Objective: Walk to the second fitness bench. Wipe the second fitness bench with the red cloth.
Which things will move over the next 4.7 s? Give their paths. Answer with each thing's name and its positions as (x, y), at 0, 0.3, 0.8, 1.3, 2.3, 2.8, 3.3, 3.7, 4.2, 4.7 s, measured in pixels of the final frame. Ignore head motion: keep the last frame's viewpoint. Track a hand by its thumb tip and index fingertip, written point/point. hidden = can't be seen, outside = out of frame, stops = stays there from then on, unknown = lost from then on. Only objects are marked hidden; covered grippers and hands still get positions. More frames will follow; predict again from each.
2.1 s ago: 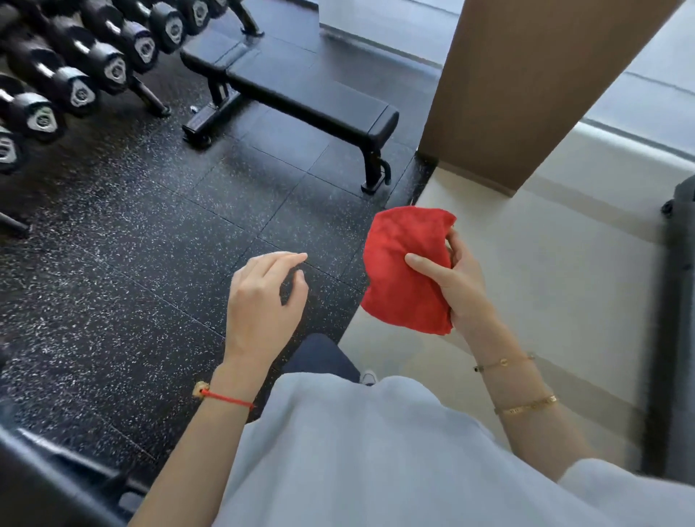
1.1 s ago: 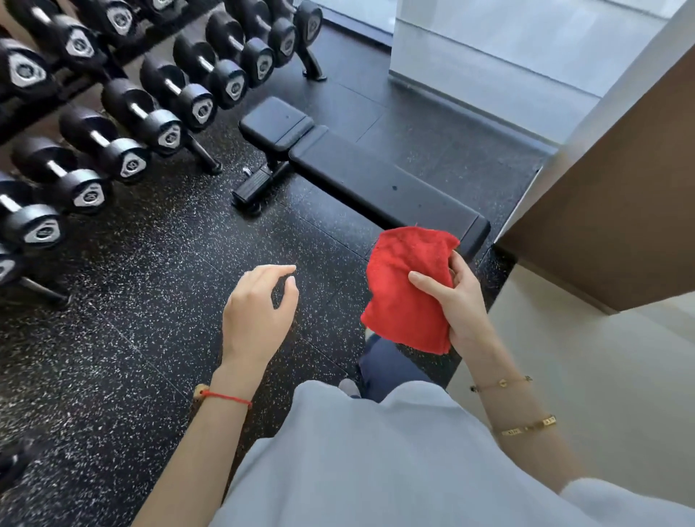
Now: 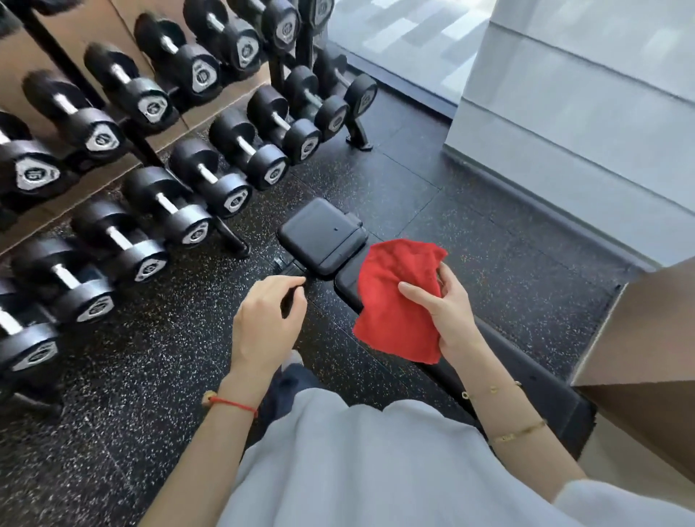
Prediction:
red cloth: (400, 300) (329, 244) (332, 214) (346, 228) (344, 246) (341, 237) (340, 230) (309, 255) (305, 251) (315, 226)
left hand: (295, 293)/(299, 283) (246, 218)/(253, 211) (269, 178)/(277, 173) (306, 202)/(311, 199) (304, 231)/(308, 228) (299, 230)/(304, 226) (298, 230)/(302, 228) (283, 232)/(290, 227) (279, 230)/(288, 225) (278, 230)/(285, 223)
right hand: (398, 286)/(411, 262) (329, 231)/(349, 216) (333, 200)/(355, 196) (347, 219)/(361, 216) (330, 249)/(340, 234) (335, 239)/(337, 226) (333, 230)/(335, 218) (306, 264)/(300, 253) (301, 261)/(293, 249) (304, 228)/(304, 215)

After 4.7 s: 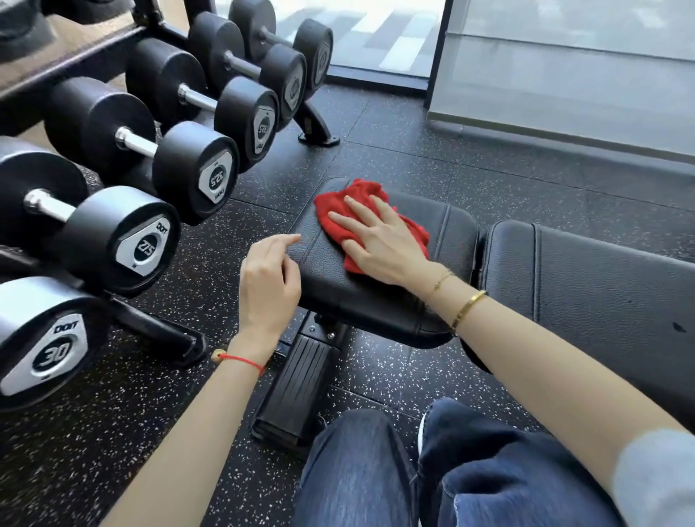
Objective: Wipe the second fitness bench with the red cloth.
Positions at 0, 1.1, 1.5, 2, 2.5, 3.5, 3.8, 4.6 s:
red cloth: (367, 225) (425, 219) (456, 232) (421, 227) (372, 218) (510, 256) (545, 261) (561, 248)
left hand: (284, 260)/(296, 239) (349, 251)/(355, 237) (348, 251)/(355, 237) (343, 251)/(347, 239) (341, 250)/(343, 246) (438, 275)/(441, 265) stops
right hand: (344, 238)/(331, 211) (400, 228)/(396, 200) (439, 240)/(432, 212) (408, 243)/(396, 214) (362, 236)/(346, 213) (474, 270)/(477, 238) (523, 272)/(527, 242) (539, 244)/(541, 221)

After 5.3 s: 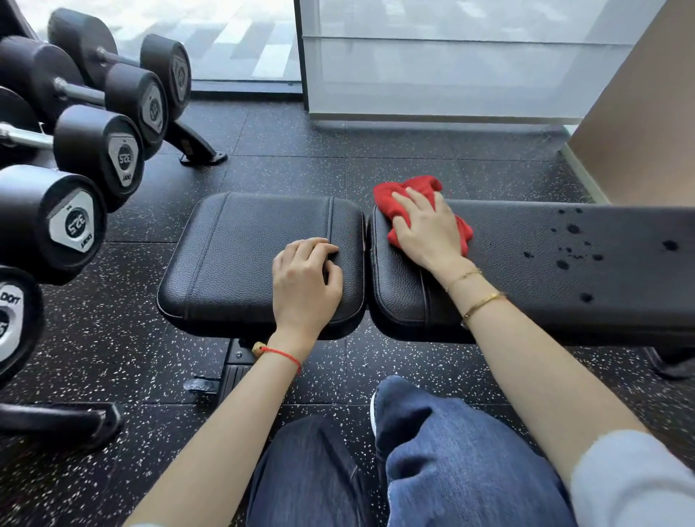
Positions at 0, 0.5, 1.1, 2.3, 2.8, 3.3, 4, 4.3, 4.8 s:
red cloth: (419, 215) (457, 233) (480, 228) (466, 269) (468, 268) (496, 250) (513, 257) (526, 223) (531, 244)
left hand: (328, 266)/(332, 254) (328, 267)/(332, 255) (328, 265)/(332, 254) (383, 264)/(376, 254) (396, 265)/(390, 253) (438, 269)/(436, 259) (440, 270)/(438, 258) (443, 267)/(438, 257) (450, 260)/(450, 254)
right hand: (398, 217)/(399, 195) (443, 241)/(440, 216) (463, 233)/(460, 208) (454, 284)/(445, 251) (453, 283)/(445, 251) (480, 267)/(468, 235) (502, 276)/(486, 244) (508, 230)/(501, 203) (520, 261)/(507, 230)

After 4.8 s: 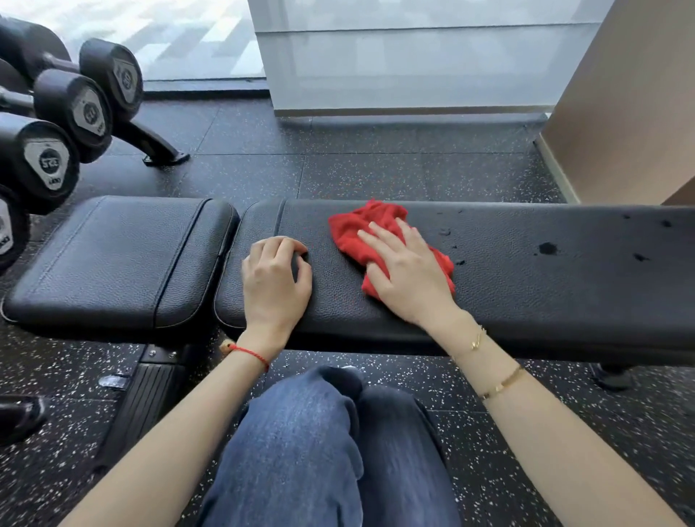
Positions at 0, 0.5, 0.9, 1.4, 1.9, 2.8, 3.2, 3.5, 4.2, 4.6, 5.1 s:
red cloth: (387, 246) (381, 244) (367, 233) (388, 230) (394, 234) (404, 266) (404, 225) (420, 269) (444, 251) (389, 269) (408, 218)
left hand: (299, 263)/(302, 256) (297, 266)/(302, 255) (298, 267)/(302, 255) (301, 277)/(297, 249) stops
right hand: (371, 263)/(364, 231) (368, 262)/(358, 230) (347, 250)/(340, 217) (363, 242)/(360, 211) (372, 245)/(368, 213) (389, 288)/(376, 252) (379, 236)/(376, 205) (406, 288)/(393, 254) (426, 264)/(419, 232) (371, 295)/(358, 260) (385, 229)/(380, 200)

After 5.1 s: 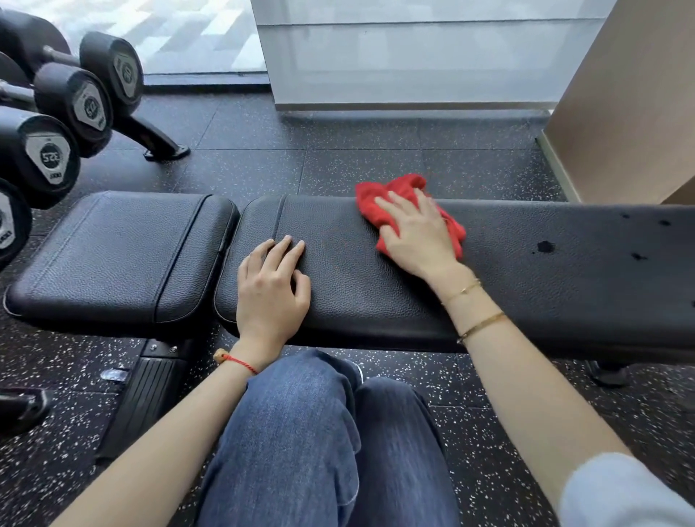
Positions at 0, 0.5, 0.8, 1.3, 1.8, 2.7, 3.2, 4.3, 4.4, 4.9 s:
red cloth: (407, 215) (400, 218) (336, 245) (280, 218) (304, 233) (429, 269) (470, 253) (476, 255) (495, 271) (519, 255)
left hand: (295, 273)/(295, 246) (295, 274)/(294, 250) (276, 275)/(277, 258) (256, 281)/(260, 259) (262, 281)/(262, 261) (350, 261)/(352, 243) (392, 261)/(395, 243) (398, 267)/(396, 253) (398, 266)/(398, 253) (445, 271)/(444, 259)
right hand: (384, 226)/(380, 197) (382, 226)/(375, 198) (324, 271)/(304, 239) (267, 237)/(247, 213) (290, 254)/(273, 225) (414, 292)/(401, 258) (444, 266)/(440, 233) (456, 271)/(449, 239) (479, 291)/(469, 254) (498, 274)/(486, 239)

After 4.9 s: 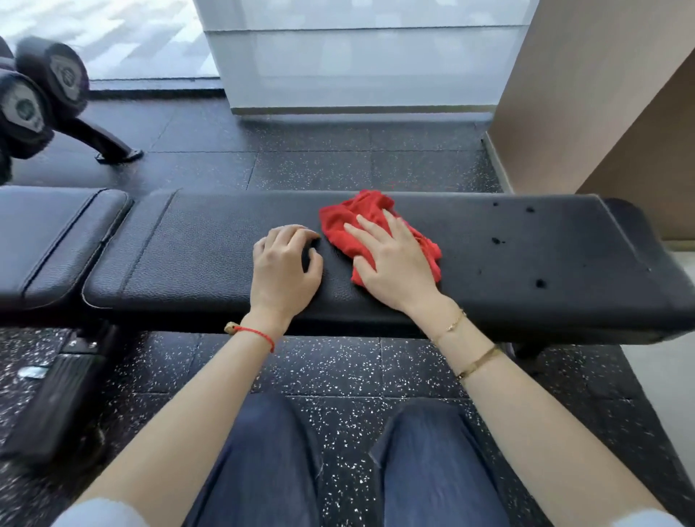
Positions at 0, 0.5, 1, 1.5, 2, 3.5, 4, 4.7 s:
red cloth: (378, 237) (411, 212) (427, 213) (408, 237) (392, 237) (440, 227) (462, 225) (455, 214)
left hand: (310, 254)/(313, 243) (310, 254)/(316, 241) (319, 253)/(313, 239) (316, 261)/(310, 237) (316, 260)/(310, 236) (350, 252)/(345, 236) (367, 254)/(360, 236) (367, 255)/(358, 235)
right hand: (357, 255)/(350, 223) (387, 222)/(384, 194) (406, 225)/(401, 196) (397, 258)/(381, 228) (382, 260)/(365, 232) (414, 242)/(410, 210) (438, 235)/(433, 205) (433, 225)/(426, 195)

